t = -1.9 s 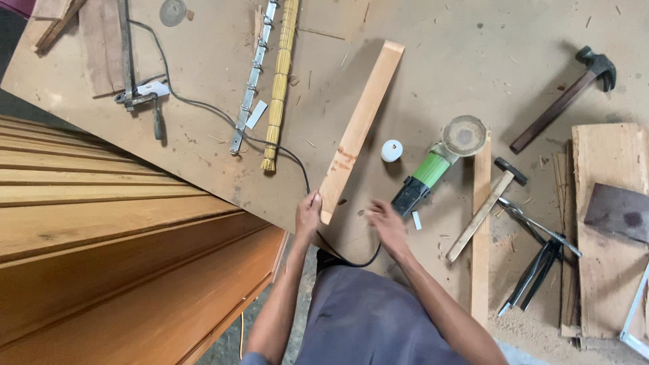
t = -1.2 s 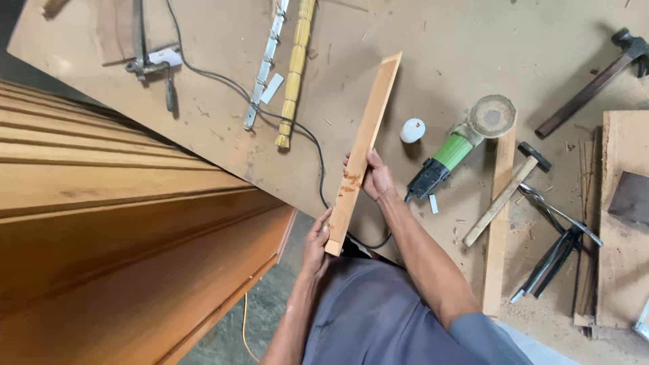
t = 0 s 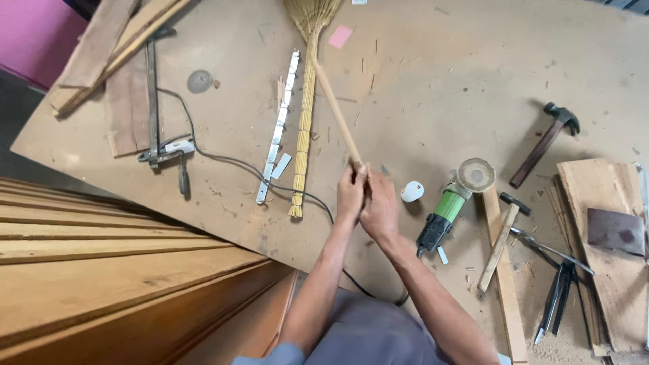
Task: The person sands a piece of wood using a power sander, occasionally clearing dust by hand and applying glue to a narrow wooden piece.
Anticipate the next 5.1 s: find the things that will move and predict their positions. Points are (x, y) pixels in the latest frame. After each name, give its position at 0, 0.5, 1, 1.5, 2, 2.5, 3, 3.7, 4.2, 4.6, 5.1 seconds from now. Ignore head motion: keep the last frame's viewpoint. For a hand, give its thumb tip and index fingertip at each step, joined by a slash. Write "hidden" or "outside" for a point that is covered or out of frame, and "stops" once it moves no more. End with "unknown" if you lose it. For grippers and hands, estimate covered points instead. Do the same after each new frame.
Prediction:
light wooden slat with glue marks: (345, 135) (358, 165) (362, 167) (362, 167) (362, 167) (362, 167) (362, 167) (362, 167) (362, 167) (363, 164) (386, 155)
green corded power sander: (450, 205) (450, 205) (452, 207) (478, 222) (514, 253) (502, 291) (472, 270) (450, 241) (449, 248) (464, 237) (460, 215)
small white glue bottle: (412, 192) (412, 192) (412, 192) (412, 192) (412, 192) (413, 194) (260, 205) (259, 221) stops
left hand: (367, 168)/(354, 156) (348, 158)/(347, 167) (335, 183)/(338, 189) (479, 272)/(453, 249) (489, 282)/(484, 284) (423, 203)/(407, 183) (273, 201)/(253, 205) (412, 276)/(406, 273) (406, 282)/(406, 286) (363, 244)/(342, 226) (377, 235)/(361, 218)
right hand: (366, 189)/(364, 167) (448, 259)/(459, 249) (437, 208)/(465, 213) (456, 214)/(466, 212) (533, 240)/(506, 227) (522, 283)/(507, 271) (493, 261)/(484, 251) (465, 227)/(456, 225) (456, 226)/(456, 226) (470, 216)/(483, 217) (449, 202)/(489, 195)

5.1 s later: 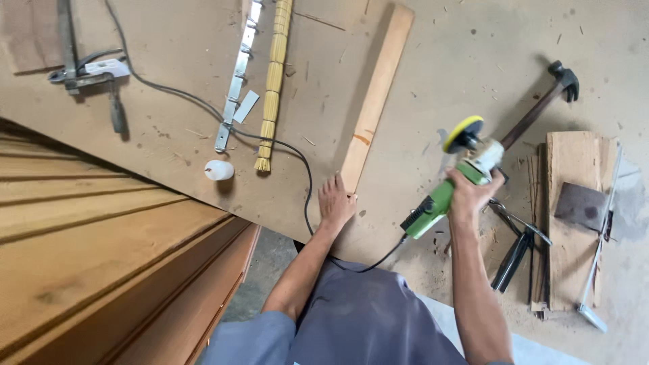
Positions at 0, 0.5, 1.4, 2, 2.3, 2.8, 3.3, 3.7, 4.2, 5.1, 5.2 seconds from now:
light wooden slat with glue marks: (375, 101) (400, 112) (405, 109) (403, 109) (402, 109) (404, 109) (403, 108) (402, 110) (407, 109) (416, 112) (416, 111)
green corded power sander: (453, 187) (395, 167) (411, 152) (403, 158) (404, 154) (404, 160) (395, 152) (394, 153) (408, 155) stops
left hand: (355, 194)/(339, 173) (331, 178)/(324, 155) (332, 180)/(325, 157) (332, 179)/(325, 157) (332, 180)/(325, 157) (331, 180)/(325, 157) (332, 180)/(325, 157) (331, 180)/(325, 158) (336, 177)/(326, 159) (340, 180)/(335, 172) (340, 178)/(341, 161)
right hand: (441, 168)/(485, 164) (385, 174)/(399, 143) (401, 159)/(416, 127) (394, 167)/(409, 134) (395, 163)/(411, 130) (395, 170)/(409, 138) (388, 162)/(400, 128) (386, 159)/(400, 125) (397, 157)/(417, 127) (396, 168)/(413, 133) (400, 169)/(418, 136)

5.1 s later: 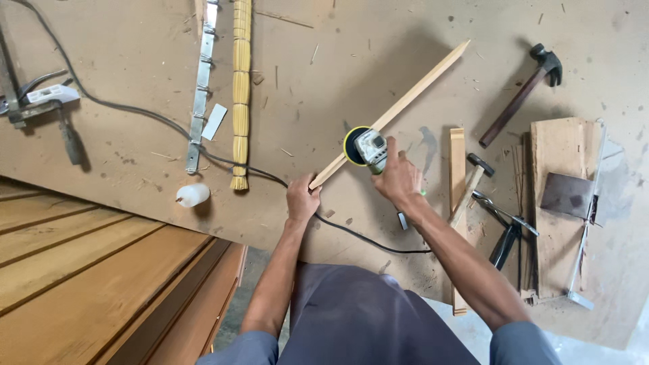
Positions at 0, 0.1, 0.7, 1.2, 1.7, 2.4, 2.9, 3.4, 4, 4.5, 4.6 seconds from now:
light wooden slat with glue marks: (393, 112) (394, 111) (399, 111) (400, 116) (398, 115) (397, 117) (398, 116) (400, 120) (400, 122) stops
green corded power sander: (386, 166) (390, 166) (409, 174) (392, 176) (390, 176) (400, 171) (384, 190) (412, 175) (440, 142) (409, 173) (396, 179)
left hand: (321, 187)/(315, 181) (321, 187)/(320, 169) (323, 185)/(333, 175) (322, 189)/(325, 175) (323, 187)/(324, 175) (322, 186)/(324, 174) (324, 188)/(327, 174) (325, 191)/(330, 175) (324, 194)/(330, 176) (336, 196)/(328, 172) (338, 198)/(324, 173)
right hand: (376, 177)/(392, 138) (381, 177)/(397, 141) (398, 181)/(418, 148) (383, 188)/(394, 152) (380, 188)/(394, 151) (395, 181)/(406, 144) (376, 202)/(384, 164) (402, 185)/(419, 149) (429, 150)/(450, 118) (399, 178)/(416, 144) (387, 189)/(399, 153)

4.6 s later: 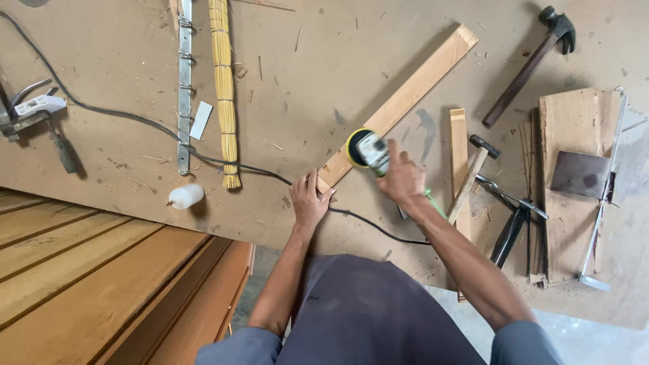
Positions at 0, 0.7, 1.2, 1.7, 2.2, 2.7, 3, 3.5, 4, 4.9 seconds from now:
light wooden slat with glue marks: (396, 108) (393, 109) (393, 109) (394, 109) (391, 112) (397, 109) (397, 99) (393, 101) (383, 99) (380, 92)
green corded power sander: (388, 169) (379, 162) (391, 163) (386, 165) (416, 149) (453, 125) (431, 169) (378, 182) (419, 147) (401, 158)
left hand: (332, 190)/(315, 166) (331, 189)/(316, 170) (331, 190)/(316, 170) (331, 190)/(316, 170) (331, 190)/(316, 170) (329, 187)/(316, 169) (323, 185)/(318, 173) (314, 184)/(315, 173) (312, 176)/(306, 179) (301, 167)/(307, 169)
right hand: (380, 180)/(391, 142) (371, 172)/(384, 136) (382, 174)/(397, 135) (379, 175)/(390, 136) (403, 159)/(422, 118) (434, 128)/(466, 98) (413, 165)/(442, 140) (368, 195)/(376, 156) (406, 147)/(431, 117) (389, 161)/(409, 130)

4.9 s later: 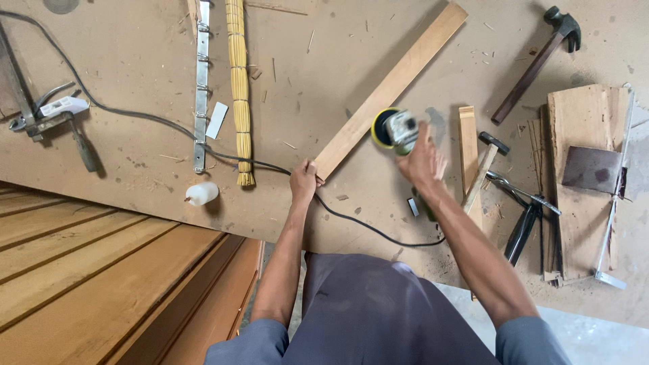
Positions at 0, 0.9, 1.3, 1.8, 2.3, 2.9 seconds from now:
light wooden slat with glue marks: (390, 91) (386, 85) (381, 85) stops
green corded power sander: (412, 154) (378, 178) (418, 170) (393, 170) (391, 131) (368, 152)
left hand: (313, 165)/(319, 167) (311, 163)/(314, 171) (315, 168)/(322, 175) (312, 162)/(315, 162) (314, 164)/(316, 166) (325, 179)/(307, 164)
right hand: (400, 157)/(420, 126) (366, 188)/(377, 149) (400, 172)/(435, 144) (381, 172)/(400, 140) (380, 141)/(396, 100) (361, 166)/(363, 128)

